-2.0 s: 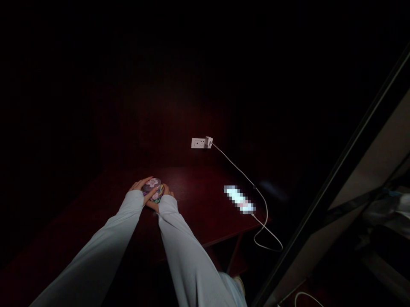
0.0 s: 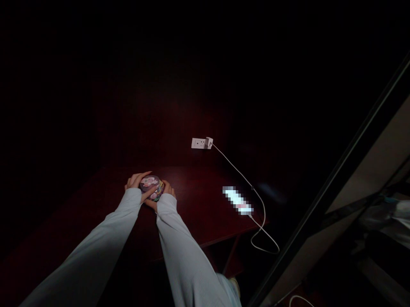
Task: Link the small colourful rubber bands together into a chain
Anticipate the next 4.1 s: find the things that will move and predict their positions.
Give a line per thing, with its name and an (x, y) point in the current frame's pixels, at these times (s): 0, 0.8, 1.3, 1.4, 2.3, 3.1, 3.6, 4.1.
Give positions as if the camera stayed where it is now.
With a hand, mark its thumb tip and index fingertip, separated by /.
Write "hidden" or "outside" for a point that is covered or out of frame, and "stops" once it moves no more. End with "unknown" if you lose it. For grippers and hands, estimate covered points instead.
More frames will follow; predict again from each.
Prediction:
small clear plastic jar: (153, 190) (157, 190) (157, 192) (157, 191) (159, 189) (157, 189) (160, 187) (170, 183)
round clear lid with sticker: (150, 182) (153, 182) (150, 182) (150, 182) hidden (100, 187) stops
bunch of small colourful rubber bands: (156, 194) (160, 192) (158, 194) (158, 193) (159, 189) (157, 190) (160, 188) (170, 183)
right hand: (145, 202)/(161, 182) (150, 201)/(163, 182) (151, 201)/(160, 184) (151, 200)/(161, 184) (150, 197)/(167, 182) (149, 198)/(167, 183) (154, 197)/(168, 178) (175, 178)/(175, 175)

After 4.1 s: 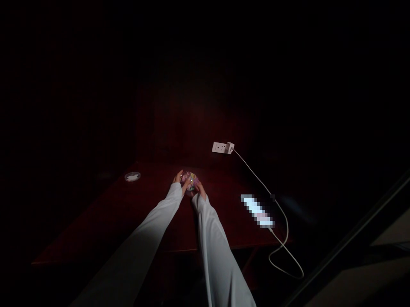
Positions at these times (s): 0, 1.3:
right hand: (196, 179)/(195, 176) (187, 185)/(199, 177)

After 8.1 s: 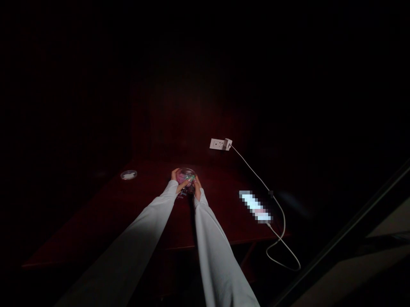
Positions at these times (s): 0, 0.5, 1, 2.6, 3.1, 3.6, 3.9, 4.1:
small clear plastic jar: (186, 178) (192, 176) (192, 177) (195, 176) (195, 176) (195, 177) stops
bunch of small colourful rubber bands: (186, 180) (191, 177) (192, 178) (187, 189) (183, 192) stops
left hand: (189, 178)/(180, 169) (175, 166)/(184, 166) (176, 164)/(181, 170) (179, 166)/(186, 171) stops
right hand: (194, 177)/(192, 172) (185, 182)/(202, 170) (186, 181)/(203, 170) (187, 180)/(204, 171) (187, 180)/(204, 170) (188, 180)/(205, 170) (185, 181)/(204, 169) (185, 182)/(204, 169)

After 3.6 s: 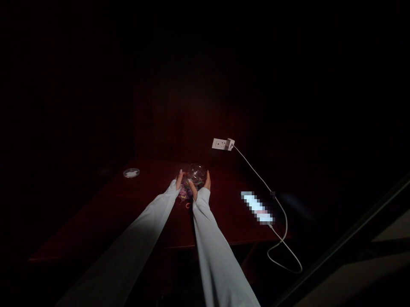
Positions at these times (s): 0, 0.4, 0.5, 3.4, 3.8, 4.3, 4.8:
round clear lid with sticker: (131, 173) (131, 173) (131, 173) (145, 176) (162, 172) (175, 170) (193, 175)
left hand: (182, 165)/(188, 174) (182, 166)/(187, 173) (183, 167)/(187, 172) (149, 179)/(152, 174) (165, 171)/(170, 169) (171, 167)/(173, 163) (189, 171)/(188, 167)

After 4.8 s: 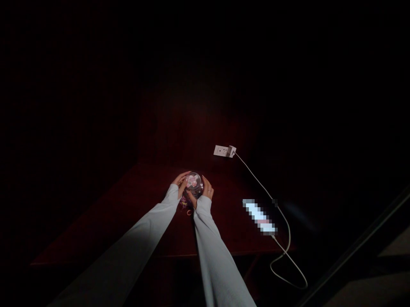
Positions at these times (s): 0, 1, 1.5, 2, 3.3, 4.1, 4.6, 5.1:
left hand: (190, 177)/(190, 173) (190, 184)/(192, 178) (188, 182)/(194, 177) (191, 187)/(192, 174) (191, 190)/(190, 174) stops
right hand: (190, 188)/(201, 176) (188, 190)/(199, 176) (189, 191)/(199, 176) (189, 190)/(200, 176) (188, 193)/(195, 176) (185, 195)/(190, 183) (186, 195)/(190, 188) (187, 195)/(191, 189)

